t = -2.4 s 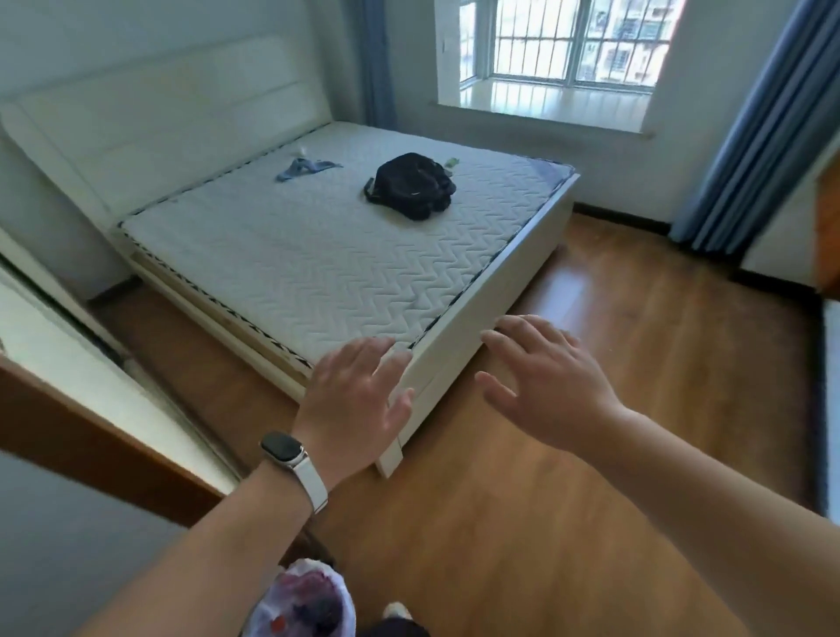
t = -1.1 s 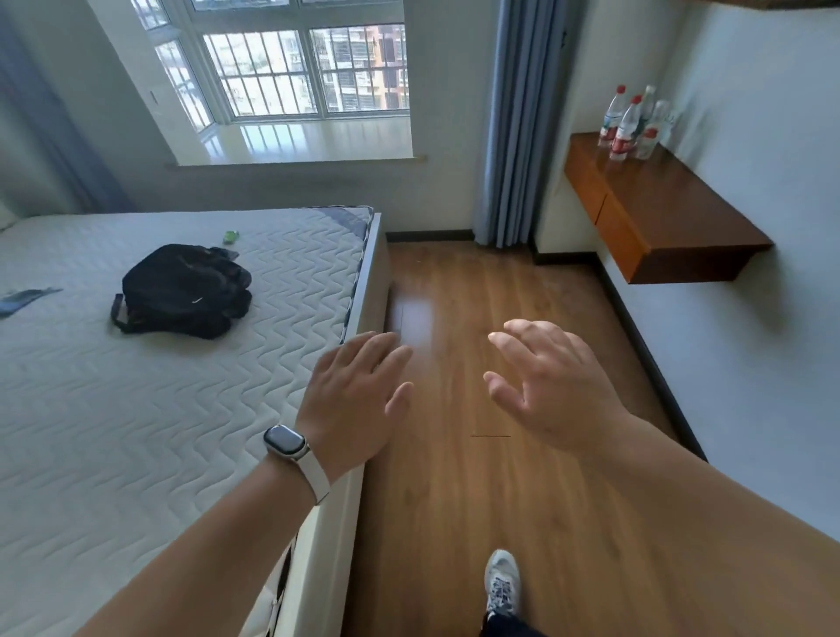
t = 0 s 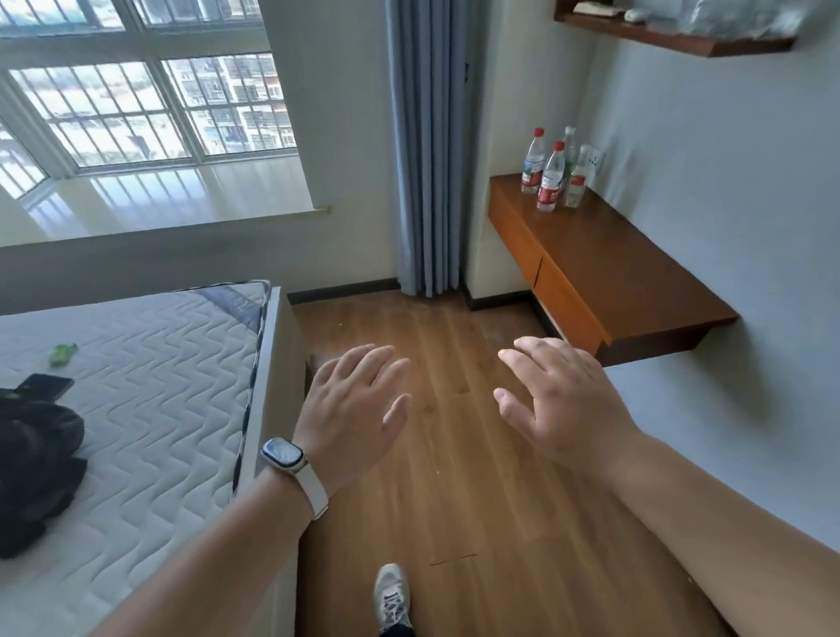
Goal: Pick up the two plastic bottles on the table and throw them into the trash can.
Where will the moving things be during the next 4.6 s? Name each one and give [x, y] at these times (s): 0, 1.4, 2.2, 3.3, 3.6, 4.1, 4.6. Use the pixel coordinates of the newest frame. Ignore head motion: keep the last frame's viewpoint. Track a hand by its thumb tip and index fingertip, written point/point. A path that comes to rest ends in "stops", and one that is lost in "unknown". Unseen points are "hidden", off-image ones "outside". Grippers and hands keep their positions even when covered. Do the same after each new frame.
left hand: [401, 399]/[400, 368] [370, 171]/[372, 163] [411, 132]/[417, 127] [508, 126]/[514, 127] [525, 136]/[528, 133] [539, 149]/[543, 148] [541, 150]/[552, 138]
right hand: [504, 389]/[508, 361] [411, 163]/[420, 160] [443, 127]/[457, 128] [531, 136]/[547, 132] [543, 143]/[567, 140] [543, 159]/[548, 158] [549, 153]/[568, 155]

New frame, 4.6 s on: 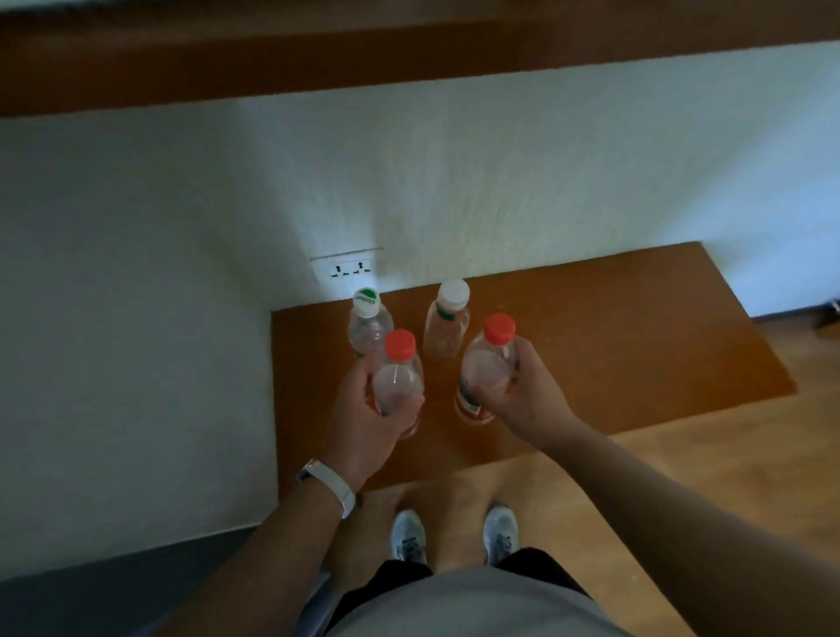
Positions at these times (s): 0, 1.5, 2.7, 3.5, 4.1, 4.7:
red-capped plastic bottle: [398, 382] outside outside outside outside outside
red-capped plastic bottle: [486, 370] outside outside outside outside outside
left hand: [420, 399]/[398, 361] outside outside outside outside outside
right hand: [468, 389]/[488, 345] outside outside outside outside outside

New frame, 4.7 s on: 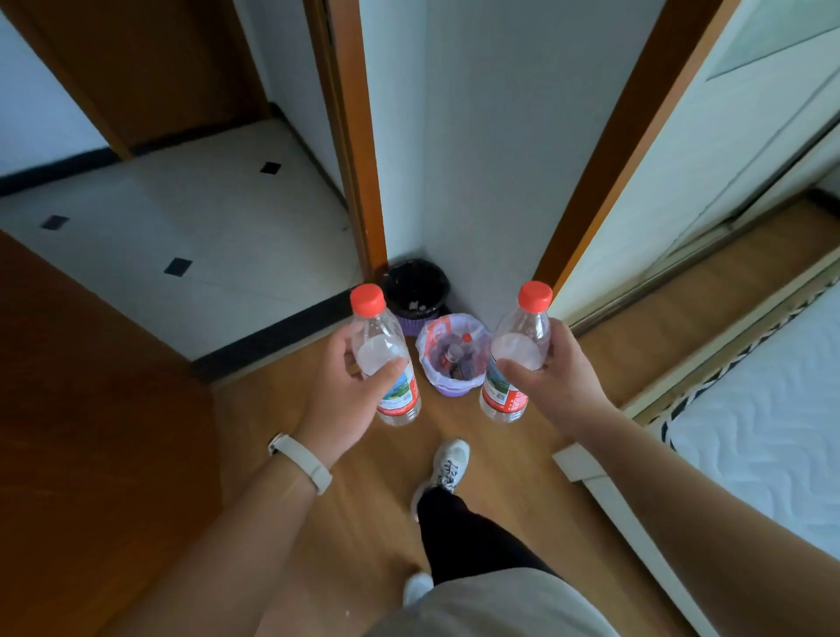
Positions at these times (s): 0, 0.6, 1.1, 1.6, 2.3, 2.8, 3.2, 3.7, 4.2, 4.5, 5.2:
red-capped plastic bottle: [385, 357] [424, 245] [446, 238] [437, 269] [449, 341] [451, 341] [451, 341] [451, 341] [451, 341] [451, 341] hidden
red-capped plastic bottle: [516, 353] [509, 263] [506, 268] [485, 310] [469, 364] [463, 354] [463, 354] [463, 354] [463, 354] [463, 354] hidden
left hand: [402, 361]/[376, 328] [442, 231]/[425, 211] [458, 222]/[450, 203] [441, 259]/[440, 246] [451, 340]/[450, 326] [446, 313]/[455, 305] [452, 263]/[462, 258] [474, 200]/[492, 195] [595, 229]/[624, 222] [767, 342]/[821, 332] outside
right hand: [497, 363]/[524, 328] [494, 246]/[517, 230] [490, 243]/[513, 235] [466, 289]/[494, 286] [457, 352]/[478, 349] [467, 334]/[481, 331] [478, 280]/[493, 278] [500, 216]/[521, 221] [632, 262]/[670, 263] [826, 404]/outside outside

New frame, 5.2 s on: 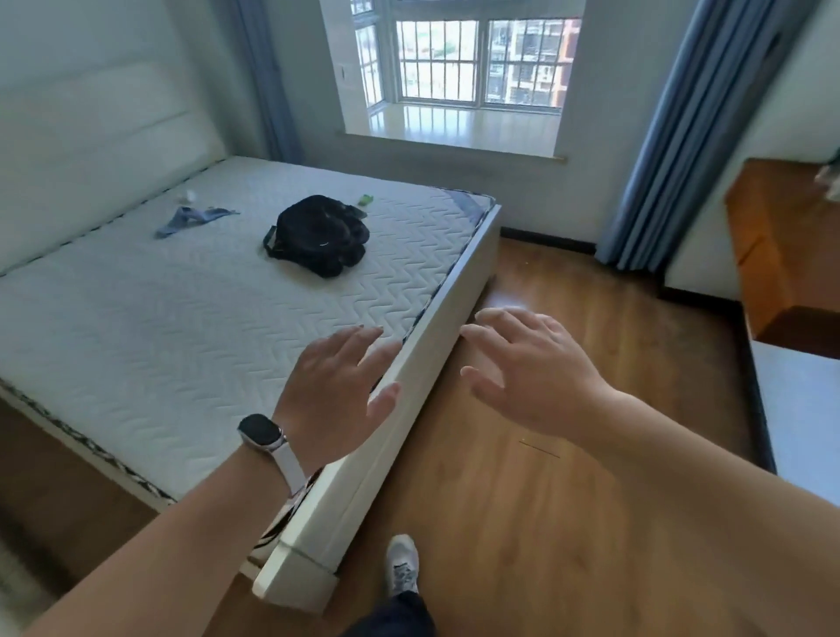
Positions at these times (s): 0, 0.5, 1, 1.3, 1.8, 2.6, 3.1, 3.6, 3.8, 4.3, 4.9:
left hand: [392, 384]/[391, 346] [433, 249]/[439, 233] [474, 212]/[481, 197] [520, 186]/[524, 175] [620, 148]/[622, 139] [635, 111]/[642, 103] [645, 104]/[653, 97] [716, 95]/[725, 90] [756, 86]/[767, 83] [796, 99]/[812, 92] [832, 103]/outside
right hand: [468, 371]/[470, 336] [487, 259]/[501, 244] [526, 213]/[542, 206] [569, 192]/[581, 186] [674, 160]/[686, 155] [674, 114]/[688, 115] [681, 101]/[695, 103] [747, 95]/[758, 101] [785, 91]/[797, 96] [828, 99]/outside outside

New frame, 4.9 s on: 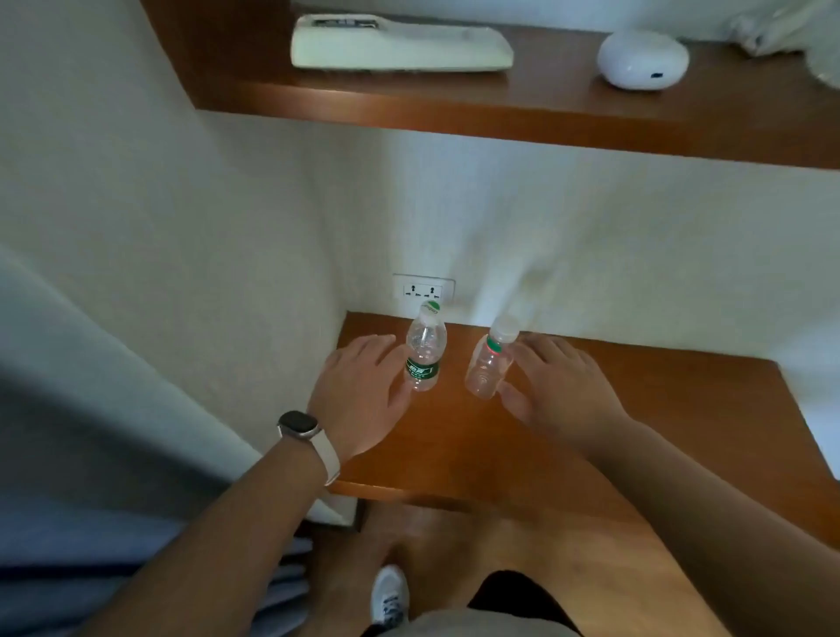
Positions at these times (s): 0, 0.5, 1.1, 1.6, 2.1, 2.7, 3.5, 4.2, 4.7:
green-label plastic bottle: [424, 347] [425, 344] [431, 340] [485, 339] [597, 416] outside outside outside outside
clear square bottle with white cap: [491, 359] [491, 359] [498, 352] [559, 373] [710, 497] outside outside outside outside
left hand: [410, 379]/[406, 345] [441, 349]/[414, 314] [458, 342]/[440, 316] [509, 340]/[496, 308] [624, 432]/[625, 376] outside outside outside outside
right hand: [502, 380]/[507, 346] [489, 364]/[526, 329] [486, 350]/[503, 333] [546, 369]/[572, 348] [695, 490]/[750, 479] outside outside outside unknown

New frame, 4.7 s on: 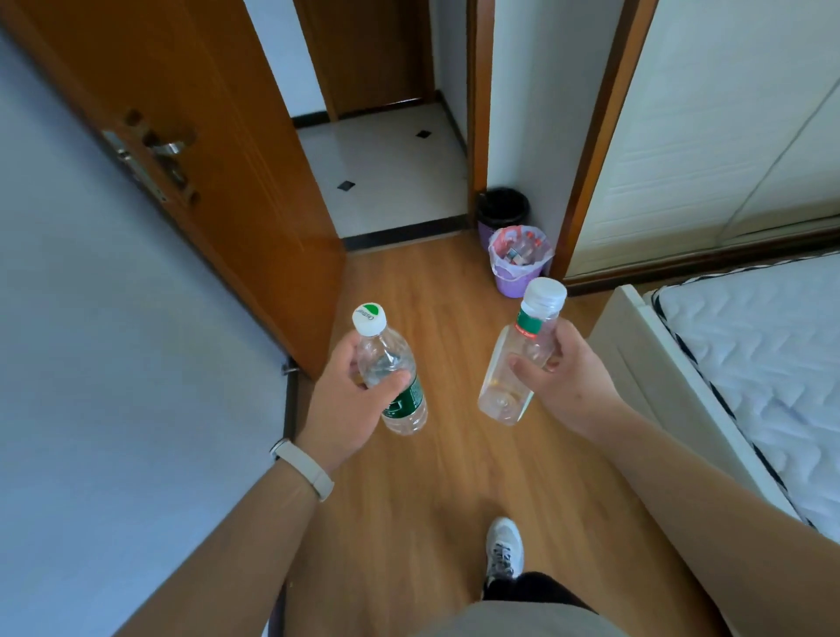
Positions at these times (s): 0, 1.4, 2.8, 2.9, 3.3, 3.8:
green-label plastic bottle: [390, 370] [417, 123] [508, 108] [507, 120] [511, 179] [518, 234]
clear square bottle with white cap: [520, 353] [492, 134] [545, 127] [541, 137] [538, 191] [534, 245]
left hand: [407, 373]/[387, 335] [425, 122]/[419, 104] [512, 109]/[515, 106] [510, 121]/[513, 118] [513, 182]/[516, 178] [519, 236]/[521, 232]
right hand: [509, 355]/[529, 328] [483, 133]/[502, 124] [538, 127]/[553, 126] [533, 136]/[549, 136] [530, 191]/[544, 191] [528, 243]/[543, 245]

